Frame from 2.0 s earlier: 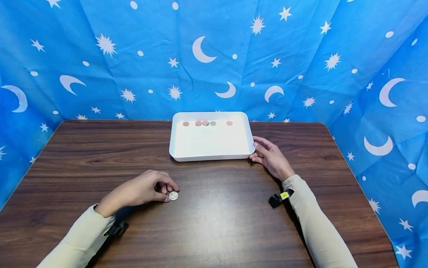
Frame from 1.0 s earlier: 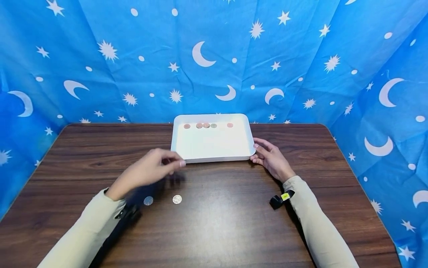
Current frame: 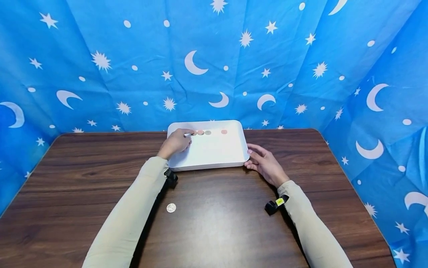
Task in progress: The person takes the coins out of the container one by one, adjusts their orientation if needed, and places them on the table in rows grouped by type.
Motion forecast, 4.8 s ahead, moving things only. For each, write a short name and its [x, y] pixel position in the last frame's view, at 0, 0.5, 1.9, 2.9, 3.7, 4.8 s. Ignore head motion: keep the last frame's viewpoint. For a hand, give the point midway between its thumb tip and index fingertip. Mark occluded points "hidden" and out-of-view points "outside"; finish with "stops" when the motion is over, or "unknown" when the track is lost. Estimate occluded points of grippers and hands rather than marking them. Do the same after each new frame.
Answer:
copper coin: [195, 132] [201, 141] [203, 142] [203, 147] [194, 151] [169, 178]
left hand: [184, 134] [190, 143] [195, 142] [196, 147] [191, 147] [162, 177]

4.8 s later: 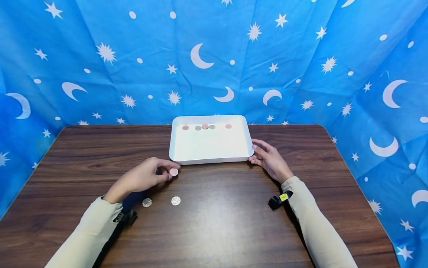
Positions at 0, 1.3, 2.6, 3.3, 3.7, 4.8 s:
silver coin: [198, 128] [198, 128] [198, 128] [199, 128] [204, 134] [210, 139]
left hand: [167, 171] [168, 173] [182, 133] [189, 129] [193, 134] [202, 139]

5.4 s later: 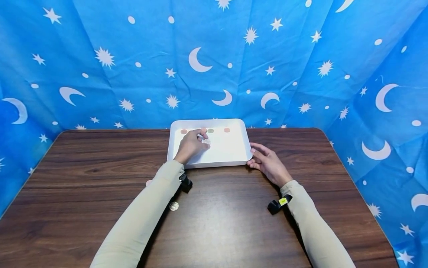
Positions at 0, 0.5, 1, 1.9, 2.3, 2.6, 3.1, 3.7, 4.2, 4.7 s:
silver coin: [207, 142] [207, 143] [206, 145] [197, 157] [195, 178] [198, 194] [200, 200] [202, 205] stops
left hand: [199, 142] [197, 144] [199, 144] [191, 157] [188, 178] [191, 191] [192, 199] [192, 204] [192, 202] [192, 188]

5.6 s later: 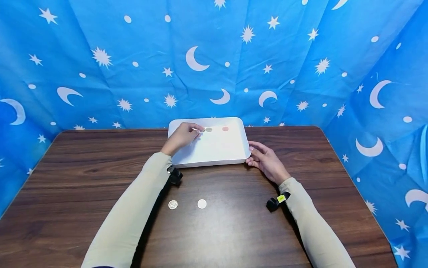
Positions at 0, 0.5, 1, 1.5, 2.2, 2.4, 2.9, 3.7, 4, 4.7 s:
copper coin: [202, 129] [202, 129] [202, 137] [203, 140] [203, 139] [202, 139] [202, 141] [200, 151] [196, 157] [195, 167]
left hand: [192, 131] [192, 130] [191, 138] [194, 140] [193, 139] [194, 139] [193, 142] [193, 150] [189, 158] [187, 168]

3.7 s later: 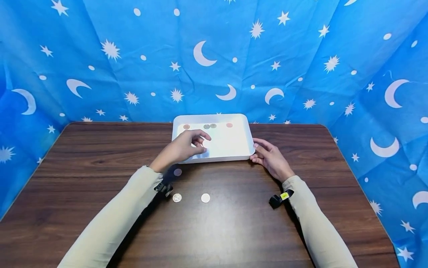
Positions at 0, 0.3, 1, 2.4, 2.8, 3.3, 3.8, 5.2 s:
copper coin: [205, 147] [201, 153] [200, 162] [201, 174] [203, 174] stops
left hand: [198, 146] [194, 153] [192, 163] [191, 172] [192, 171] [192, 171] [192, 172] [186, 129]

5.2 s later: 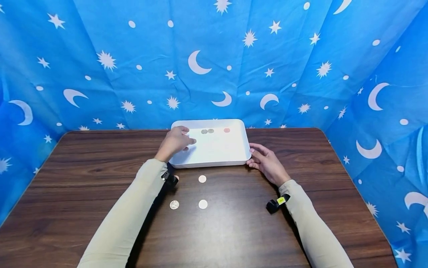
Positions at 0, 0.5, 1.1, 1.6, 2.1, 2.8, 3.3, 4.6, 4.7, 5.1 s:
silver coin: [204, 131] [204, 131] [205, 132] [206, 138] [207, 139] [207, 140] [206, 139] [204, 143] [205, 145] [208, 155]
left hand: [183, 135] [181, 131] [195, 133] [194, 140] [196, 141] [199, 141] [198, 140] [197, 144] [197, 146] [201, 156]

